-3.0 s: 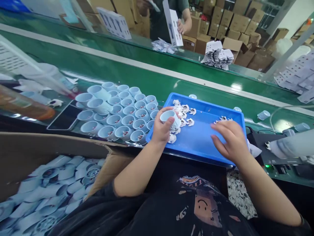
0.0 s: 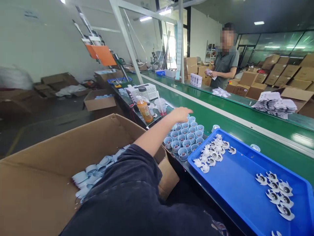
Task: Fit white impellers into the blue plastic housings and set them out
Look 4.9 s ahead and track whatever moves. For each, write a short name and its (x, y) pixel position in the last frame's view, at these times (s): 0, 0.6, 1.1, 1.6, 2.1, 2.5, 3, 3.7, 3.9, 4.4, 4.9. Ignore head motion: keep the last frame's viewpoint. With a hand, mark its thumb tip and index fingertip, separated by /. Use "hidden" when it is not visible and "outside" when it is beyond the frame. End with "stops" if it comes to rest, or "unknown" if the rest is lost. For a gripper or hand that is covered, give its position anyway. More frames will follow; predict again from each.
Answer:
light blue plastic housing: hidden (175, 124) (203, 113) (262, 212) outside outside (220, 164) (227, 169) (226, 168) (228, 171) (232, 200)
white impeller: hidden hidden hidden hidden hidden hidden hidden (236, 192) (233, 191) (249, 194) hidden
left hand: (189, 122)/(193, 116) (171, 126)/(178, 123) (203, 119)/(206, 107) (263, 234)/(283, 214) outside outside (230, 173)/(226, 159) (232, 180)/(232, 164) (231, 178)/(231, 162) (232, 183)/(231, 161) (235, 202)/(248, 193)

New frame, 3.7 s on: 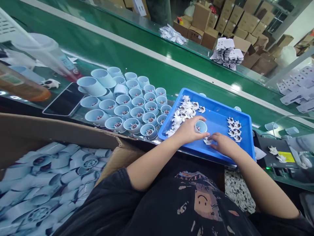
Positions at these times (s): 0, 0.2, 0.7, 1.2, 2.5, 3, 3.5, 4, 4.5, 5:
translucent dispenser bottle: (300, 154) (300, 154) (300, 154) (300, 154) hidden hidden (304, 158) outside outside (307, 154)
light blue plastic housing: (200, 127) (199, 127) (202, 129) (210, 150) (180, 89) (180, 89) hidden hidden hidden hidden
light blue plastic housing: (91, 86) (91, 86) (91, 86) (91, 86) (91, 86) (95, 87) (205, 99) (238, 168) (242, 172) (173, 111)
white impeller: (208, 140) (206, 141) (224, 142) hidden hidden hidden hidden hidden hidden hidden
left hand: (208, 135)/(206, 122) (207, 134)/(204, 120) (209, 138)/(206, 120) (214, 152)/(225, 143) (166, 76)/(164, 73) (104, 88)/(87, 81) (219, 115)/(213, 93) (248, 185)/(249, 167) (256, 194)/(256, 172) (179, 107)/(172, 100)
right hand: (210, 146)/(207, 140) (204, 140)/(205, 138) (228, 142)/(220, 138) (218, 146)/(214, 148) unknown

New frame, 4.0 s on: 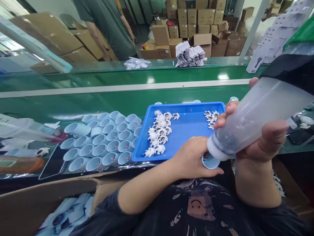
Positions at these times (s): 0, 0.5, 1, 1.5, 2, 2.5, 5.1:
light blue plastic housing: (210, 159) (213, 162) (135, 130) (132, 128) (144, 131) (164, 138) hidden
light blue plastic housing: (78, 129) (78, 129) (78, 129) (78, 129) (78, 129) (78, 129) (149, 113)
white impeller: hidden hidden hidden (172, 122) (183, 143) (186, 144) hidden
left hand: (223, 173)/(219, 154) (229, 181)/(226, 157) (136, 124)/(134, 121) (140, 124)/(138, 121) (158, 131)/(146, 121) (174, 145)/(167, 127) (148, 124)/(154, 105)

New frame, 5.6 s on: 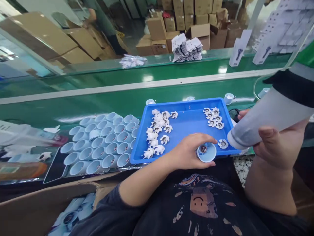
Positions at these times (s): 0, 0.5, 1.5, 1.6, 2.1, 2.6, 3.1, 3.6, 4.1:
translucent dispenser bottle: (270, 115) (255, 127) (245, 114) stops
light blue plastic housing: (207, 152) (207, 165) (175, 141) (182, 151) (181, 148) (166, 135) (179, 142) (187, 155) (184, 149)
white impeller: hidden hidden hidden hidden (166, 118) (179, 120) (196, 138) (189, 144) (184, 149)
left hand: (215, 166)/(218, 146) (222, 172)/(216, 158) (183, 149)/(181, 136) (187, 159)/(188, 145) (186, 156)/(188, 144) (180, 140)/(174, 127) (187, 148)/(183, 133) (192, 155)/(192, 141) (192, 153)/(189, 139)

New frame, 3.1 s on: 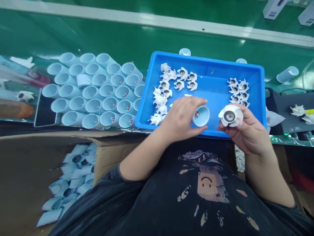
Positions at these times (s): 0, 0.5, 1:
light blue plastic housing: (200, 115) (211, 133) (206, 125)
white impeller: (230, 116) (216, 121) (205, 125)
left hand: (206, 124)/(206, 105) (215, 134)/(220, 119) (214, 132)/(214, 114)
right hand: (235, 122)/(230, 108) (214, 129)/(212, 129) (216, 131)/(211, 133)

